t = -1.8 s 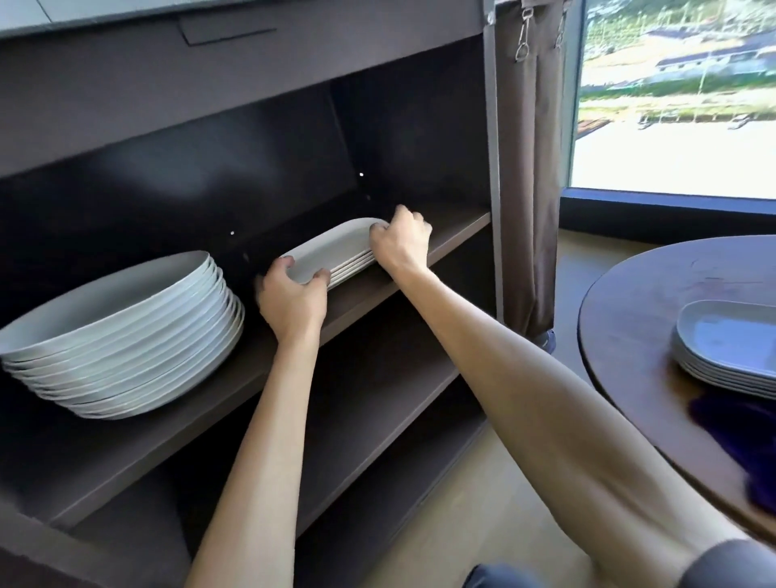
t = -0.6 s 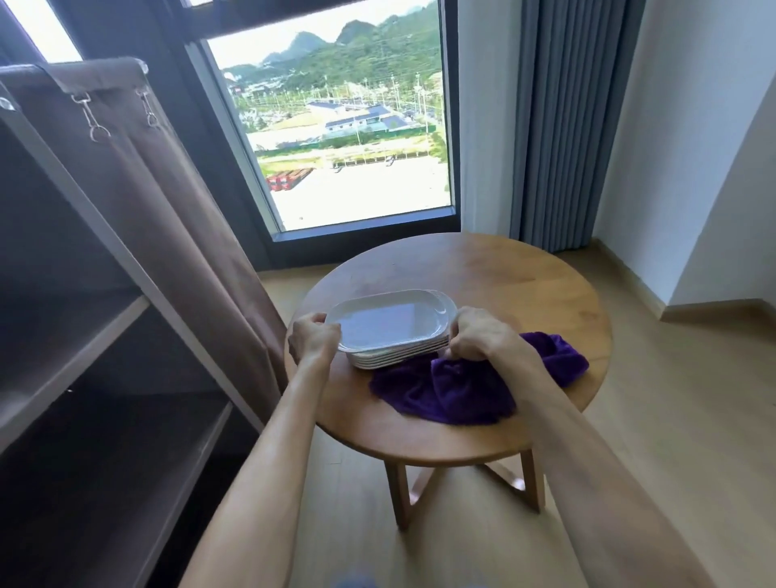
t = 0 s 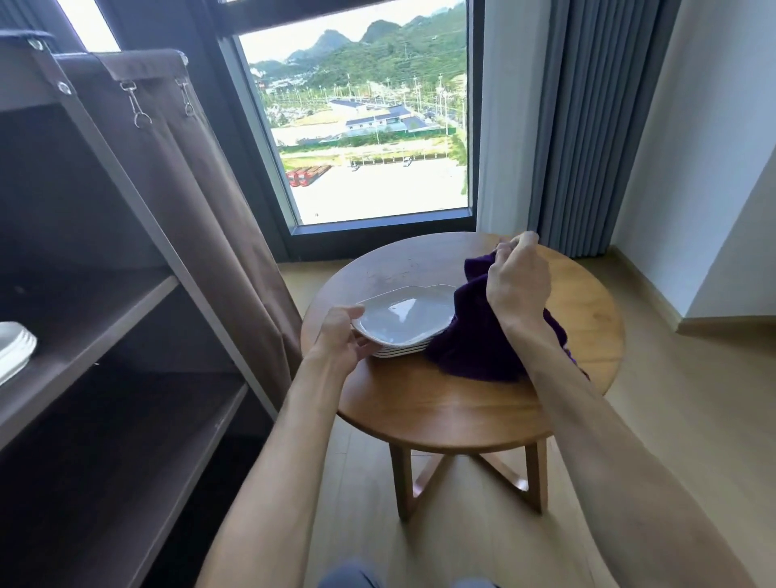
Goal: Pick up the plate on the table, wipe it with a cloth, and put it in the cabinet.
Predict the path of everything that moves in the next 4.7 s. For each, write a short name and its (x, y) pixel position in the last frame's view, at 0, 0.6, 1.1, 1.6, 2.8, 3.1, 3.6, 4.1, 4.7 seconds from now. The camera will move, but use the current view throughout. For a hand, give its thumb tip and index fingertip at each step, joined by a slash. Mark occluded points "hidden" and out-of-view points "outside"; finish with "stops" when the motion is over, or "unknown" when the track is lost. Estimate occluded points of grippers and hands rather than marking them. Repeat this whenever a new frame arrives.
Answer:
white oval plate: (405, 315) (385, 295) (388, 256) (380, 295) (335, 275) (350, 300) (359, 292) (360, 287) (401, 329)
purple cloth: (483, 330) (397, 310) (396, 286) (405, 285) (406, 285) (402, 308) (425, 276) (435, 298) (410, 273)
left hand: (367, 313)/(371, 311) (380, 315)/(387, 298) (372, 319)/(370, 294) (368, 318)/(365, 305) (365, 318)/(345, 292) (364, 372)/(353, 329) (394, 326)/(364, 312) (352, 326)/(335, 299) (392, 355)/(383, 319)
right hand: (510, 237)/(512, 244) (417, 280)/(418, 255) (398, 301)/(412, 291) (410, 296)/(427, 291) (392, 296)/(406, 290) (385, 312)/(398, 302) (406, 277)/(411, 281) (414, 304)/(422, 299) (393, 286)/(403, 278)

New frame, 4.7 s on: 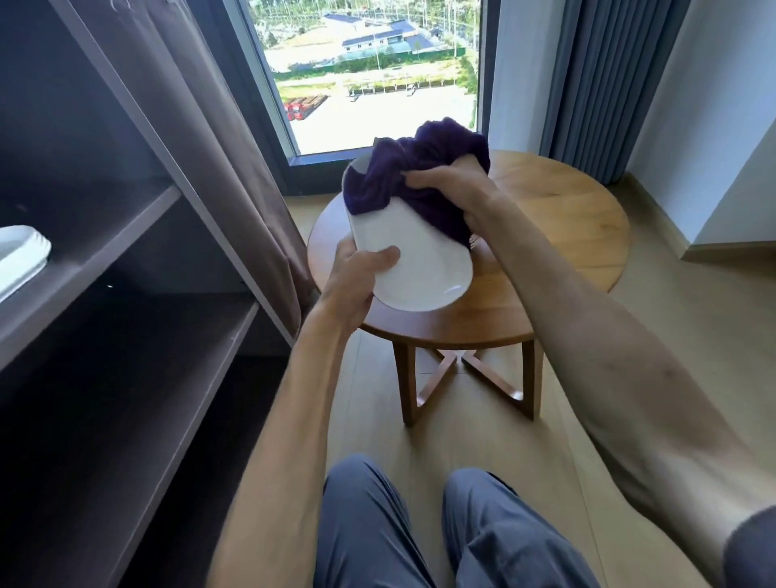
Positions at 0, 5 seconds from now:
purple cloth: (418, 170) (467, 224)
left hand: (400, 250)/(391, 216) (393, 231)/(415, 243)
right hand: (401, 185)/(410, 178) (456, 151)/(456, 162)

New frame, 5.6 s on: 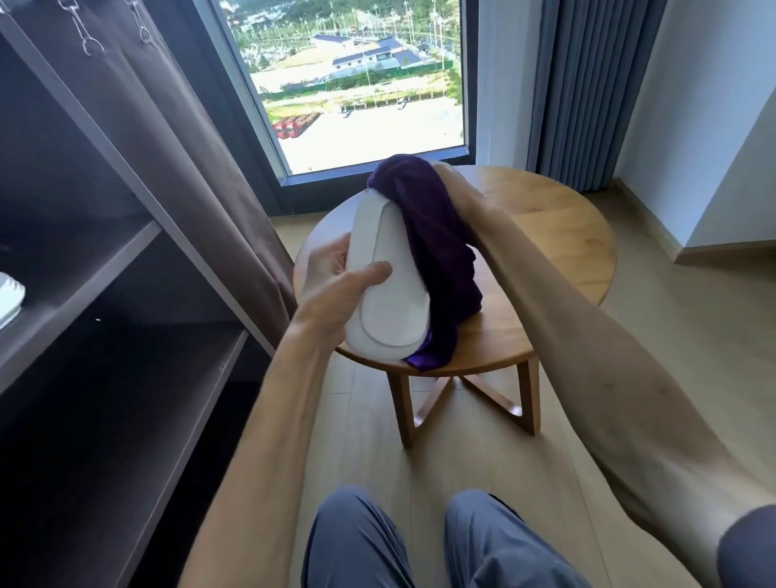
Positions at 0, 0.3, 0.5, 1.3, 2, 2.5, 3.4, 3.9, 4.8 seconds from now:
white oval plate: (390, 276) (388, 280) (381, 269) (363, 277) (384, 207) (404, 224) (150, 242) outside outside
purple cloth: (436, 249) (422, 263) (420, 270) (420, 282) (423, 304) (481, 277) (495, 269) stops
left hand: (394, 270)/(388, 241) (384, 274)/(378, 242) (380, 265)/(372, 236) (359, 253)/(358, 238) (378, 235)/(355, 230) (401, 266)/(386, 267) (127, 309)/outside outside outside
right hand: (413, 173)/(418, 188) (408, 191)/(379, 193) (374, 189)/(368, 188) (352, 213)/(376, 237) (426, 221)/(412, 235) (523, 205)/(525, 218) (234, 238)/(243, 211) outside outside

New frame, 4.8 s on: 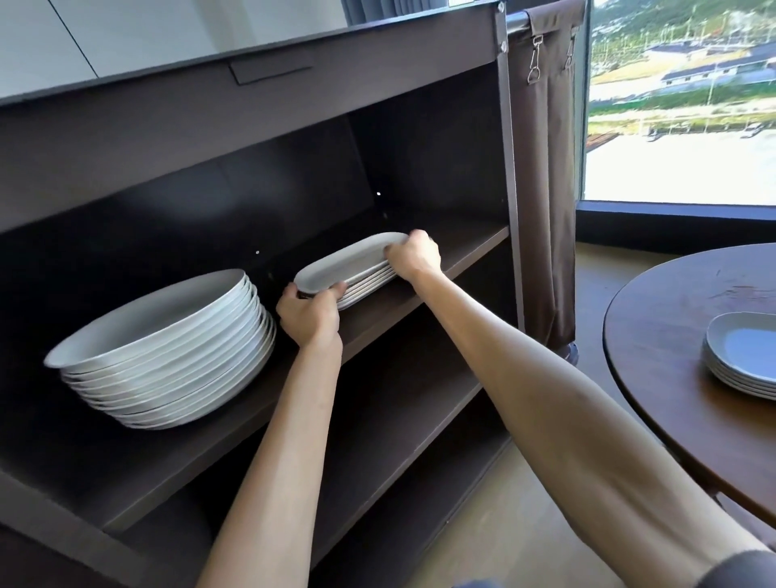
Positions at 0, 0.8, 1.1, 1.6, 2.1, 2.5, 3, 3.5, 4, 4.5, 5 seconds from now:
white oval plate: (352, 262) (432, 262) stops
white oval plate: (749, 346) (749, 346) (749, 346) (749, 346) outside outside (757, 323) outside (775, 324) outside outside
left hand: (343, 284)/(318, 283) (757, 352)/(711, 309) (771, 358)/(712, 326) (753, 362)/(694, 328) (746, 364)/(717, 342) outside (716, 323)/(739, 311) (754, 324)/(765, 315) outside (770, 317)/outside (760, 322)/outside
right hand: (389, 244)/(403, 244) outside outside outside outside outside outside outside outside outside outside

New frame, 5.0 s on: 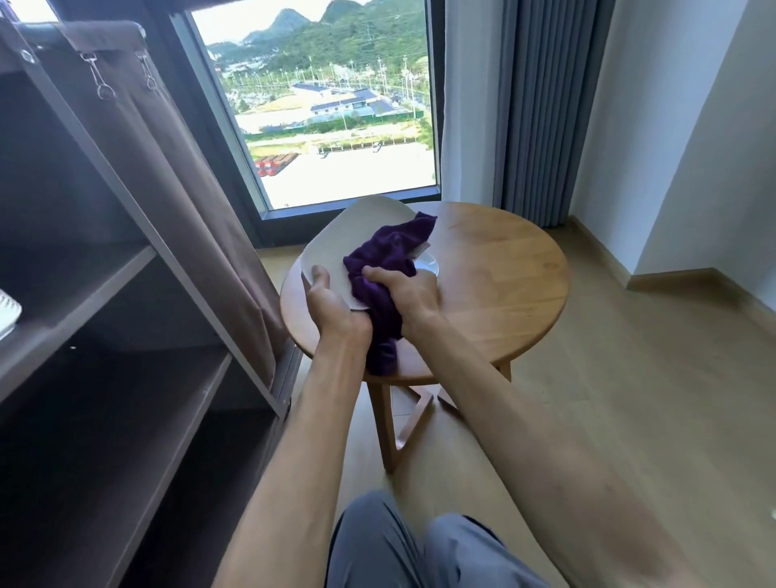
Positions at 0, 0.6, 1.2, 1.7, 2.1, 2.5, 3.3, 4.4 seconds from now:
white oval plate: (358, 249) (340, 246) (328, 237) (359, 276) (359, 286) (338, 299) (358, 271) (360, 249)
purple cloth: (386, 273) (398, 278) (383, 288) (401, 279) (412, 272) (394, 276) (357, 237) (439, 247)
left hand: (323, 263)/(345, 255) (357, 283)/(330, 266) (349, 275)/(328, 242) (350, 279)/(356, 265) (332, 306)/(341, 252) (300, 289)/(346, 253) (319, 225)/(335, 236) (335, 284)/(336, 263)
right hand: (361, 275)/(375, 276) (388, 253)/(399, 256) (369, 263)/(377, 267) (390, 256)/(396, 257) (395, 259)/(399, 258) (373, 265)/(379, 260) (321, 273)/(343, 232) (447, 196)/(440, 201)

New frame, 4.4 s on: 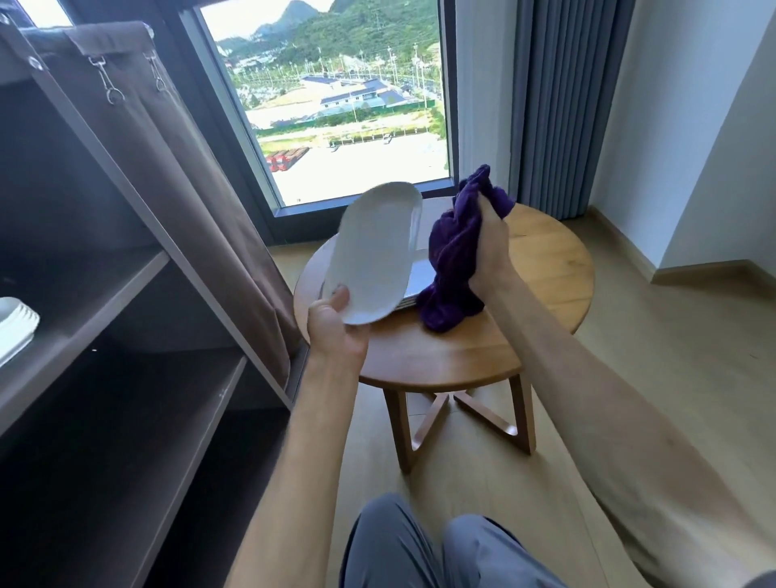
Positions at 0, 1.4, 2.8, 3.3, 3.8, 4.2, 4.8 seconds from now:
white oval plate: (373, 252) (390, 291) (372, 266) (366, 225) (322, 263) (313, 280) (353, 282)
purple cloth: (456, 249) (379, 226) (427, 265) (413, 289) (387, 268) (387, 274) (413, 285)
left hand: (349, 290)/(349, 267) (393, 270)/(378, 252) (372, 274)/(361, 257) (380, 250)/(363, 247) (337, 242)/(316, 287) (335, 240)/(336, 277) (325, 245)/(377, 249)
right hand: (465, 195)/(457, 200) (346, 185)/(369, 208) (424, 206)/(417, 217) (421, 249)/(408, 261) (371, 247)/(388, 272) (362, 275)/(388, 280) (386, 256)/(393, 257)

